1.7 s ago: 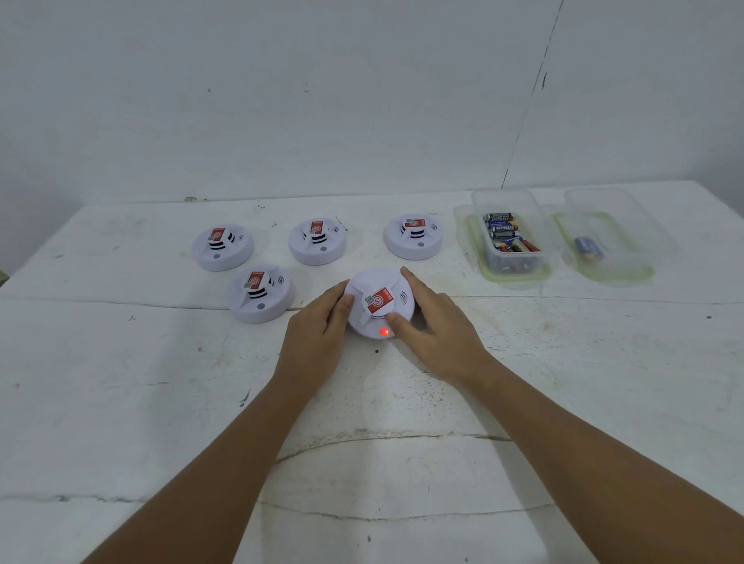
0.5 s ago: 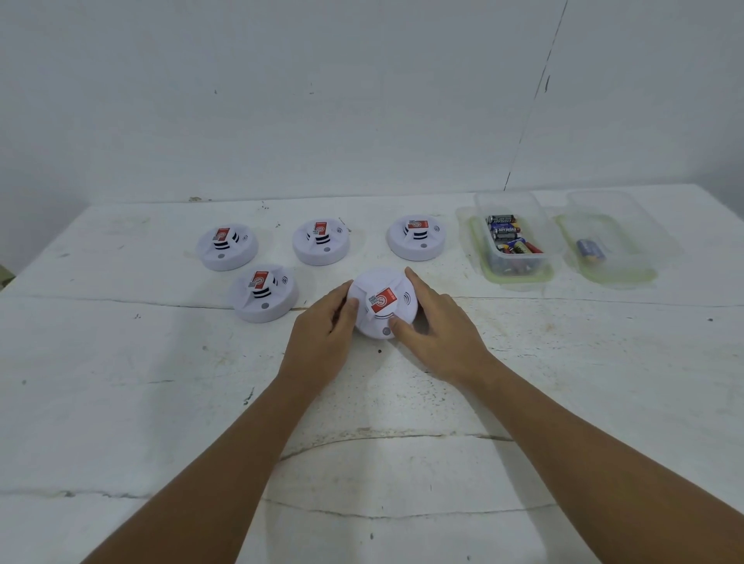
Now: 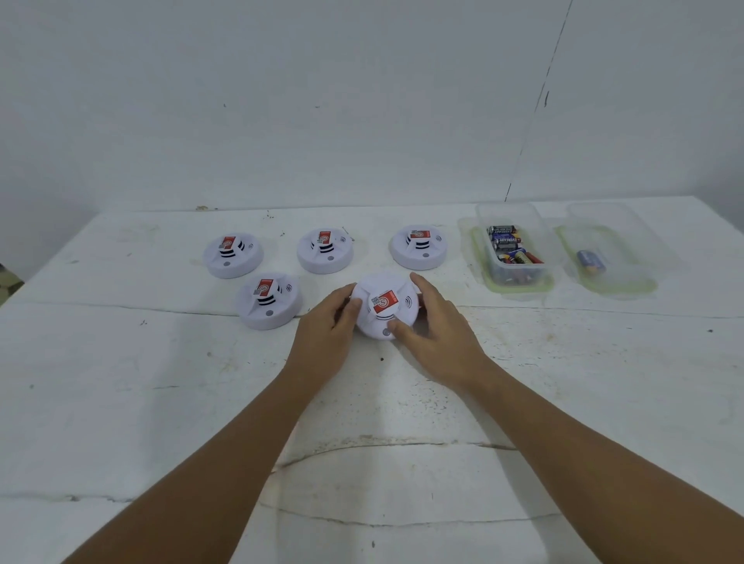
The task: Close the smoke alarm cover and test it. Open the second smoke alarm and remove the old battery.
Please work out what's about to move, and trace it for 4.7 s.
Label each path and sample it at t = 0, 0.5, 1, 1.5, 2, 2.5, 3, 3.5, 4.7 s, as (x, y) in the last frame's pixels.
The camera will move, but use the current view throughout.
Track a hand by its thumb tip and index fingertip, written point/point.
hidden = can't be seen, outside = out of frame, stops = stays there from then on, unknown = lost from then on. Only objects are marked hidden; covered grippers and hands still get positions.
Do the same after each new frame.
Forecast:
white round smoke alarm: (385, 305) (377, 282) (370, 275) (355, 295) stops
white round smoke alarm: (269, 299) (269, 299) (269, 299) (268, 293) (311, 281) (311, 246) (314, 249) (309, 255) (315, 257)
white plastic alarm back cover: hidden hidden hidden hidden (318, 278) (317, 244) (318, 248) (344, 265) (367, 359)
left hand: (354, 299)/(364, 286) (353, 279)/(352, 272) (335, 281)/(327, 259) (298, 300)/(276, 276) (284, 262)/(327, 251) (287, 188)/(327, 204) (297, 200)/(335, 211) (292, 207)/(324, 222) (306, 218)/(330, 221)
right hand: (388, 322)/(406, 279) (383, 295)/(398, 280) (380, 308)/(389, 292) (368, 323)/(373, 316) (312, 287)/(323, 250) (305, 264)/(319, 213) (308, 275)/(315, 221) (335, 297)/(347, 232) (345, 258)/(343, 249)

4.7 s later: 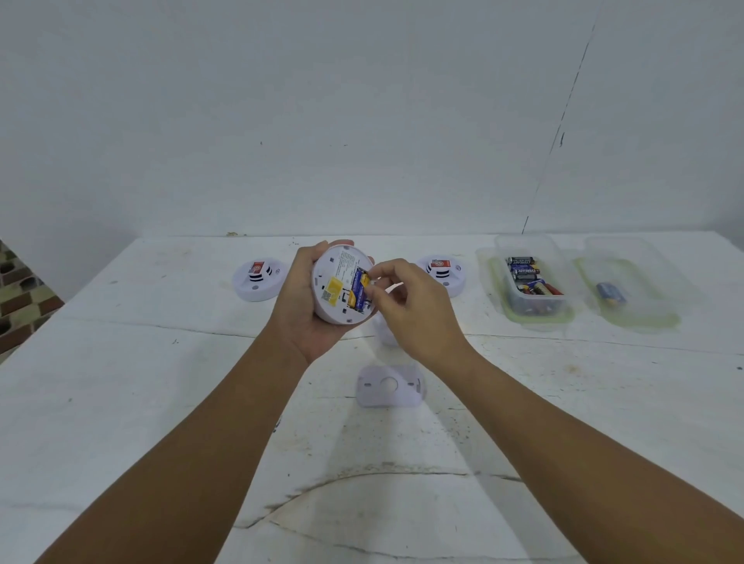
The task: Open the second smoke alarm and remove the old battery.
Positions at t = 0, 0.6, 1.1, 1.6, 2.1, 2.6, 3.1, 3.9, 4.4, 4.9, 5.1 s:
white round smoke alarm: (345, 285) (351, 287) (355, 293) (354, 295) (357, 292) (360, 295) (356, 290) (348, 298) (348, 300) (363, 290) (378, 284)
blue and yellow battery: (363, 291) (367, 292) (371, 299) (371, 302) (375, 298) (376, 294) (406, 277) (388, 315) (385, 309) (404, 296) (421, 292)
blue and yellow battery: (356, 288) (359, 291) (363, 297) (364, 299) (366, 297) (368, 297) (363, 292) (361, 299) (361, 302) (374, 292) (390, 288)
left hand: (337, 248)/(358, 250) (337, 252)/(360, 256) (345, 255)/(370, 261) (341, 258)/(369, 263) (345, 257)/(371, 261) (351, 260)/(371, 261) (339, 255)/(365, 261) (333, 261)/(361, 266) (338, 260)/(366, 265) (350, 254)/(373, 263) (365, 245)/(383, 254)
right hand: (371, 286)/(370, 277) (366, 305)/(364, 283) (367, 311)/(369, 303) (367, 316)/(373, 305) (368, 312)/(374, 283) (373, 305)/(384, 292) (404, 279)/(395, 267) (360, 311)/(358, 299) (362, 318)/(359, 302) (371, 298)/(375, 288) (392, 304)/(392, 298)

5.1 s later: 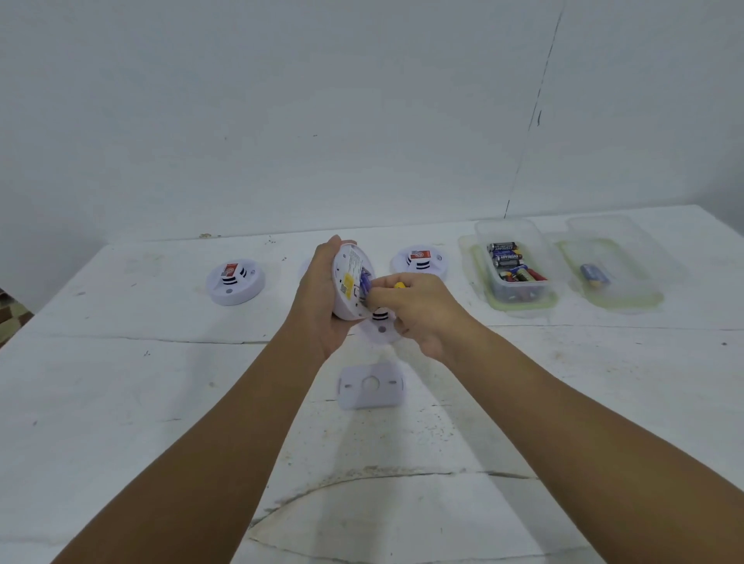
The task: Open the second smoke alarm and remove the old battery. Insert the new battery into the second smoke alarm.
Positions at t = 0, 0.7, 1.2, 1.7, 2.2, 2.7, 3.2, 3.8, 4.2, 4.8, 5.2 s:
white round smoke alarm: (352, 281) (512, 269) (539, 262) (507, 255) (469, 258) (457, 257) (450, 266) (425, 274) (384, 296) (363, 294) (367, 292)
blue and yellow battery: (400, 286) (604, 257) (628, 254) (627, 259) (626, 264) stops
blue and yellow battery: (366, 285) (583, 246) (610, 272) stops
blue and yellow battery: hidden hidden hidden hidden hidden hidden hidden (475, 229) (407, 293) (383, 297) (386, 295)
left hand: (338, 241)/(359, 249) (513, 225)/(528, 237) (541, 218)/(558, 232) (503, 210)/(518, 224) (456, 216)/(481, 227) (450, 218)/(467, 232) (439, 226)/(459, 239) (411, 234)/(436, 243) (362, 256)/(388, 260) (342, 254)/(369, 258) (346, 251)/(375, 257)
right hand: (369, 301)/(370, 294) (578, 252)/(583, 248) (622, 255)/(624, 249) (622, 258)/(622, 215) (576, 231)/(562, 222) (517, 260)/(503, 272) (521, 262)/(504, 269) (476, 219)/(476, 213) (411, 278)/(417, 274) (397, 286)/(387, 274) (392, 283)/(390, 274)

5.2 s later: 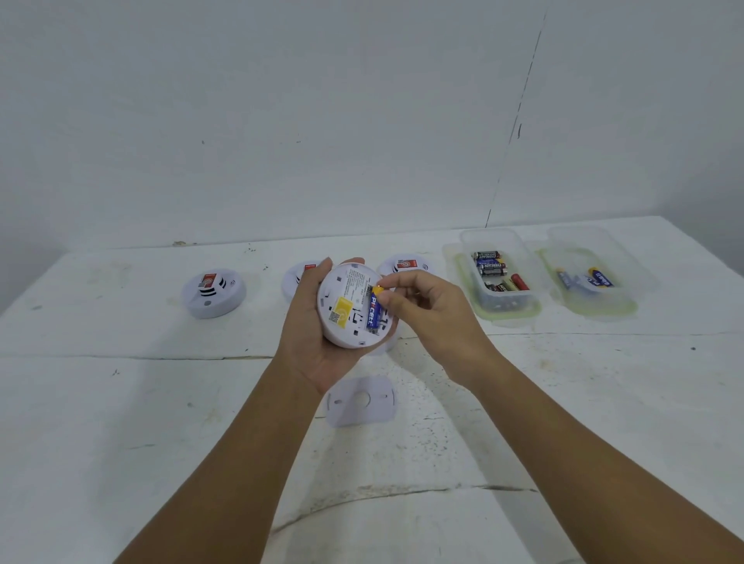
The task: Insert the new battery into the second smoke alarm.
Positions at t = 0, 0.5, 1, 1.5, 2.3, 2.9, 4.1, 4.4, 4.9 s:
white round smoke alarm: (356, 305) (359, 304) (360, 302) (363, 301) (353, 303) (371, 296) (443, 261) (443, 262) (432, 266)
blue and yellow battery: (375, 308) (384, 305) (385, 302) (388, 303) (380, 305) (392, 304) (455, 271) (455, 271) (444, 275)
left hand: (334, 263)/(363, 269) (339, 264)/(368, 267) (339, 264)/(368, 266) (343, 262)/(375, 265) (331, 266)/(361, 267) (357, 253)/(383, 260) (431, 224)/(454, 234) (433, 224)/(453, 236) (421, 228)/(443, 238)
right hand: (382, 295)/(380, 286) (374, 306)/(389, 285) (387, 297)/(383, 276) (385, 295)/(388, 279) (384, 302)/(387, 286) (398, 297)/(397, 288) (491, 273)/(491, 264) (506, 262)/(479, 262) (496, 266)/(487, 266)

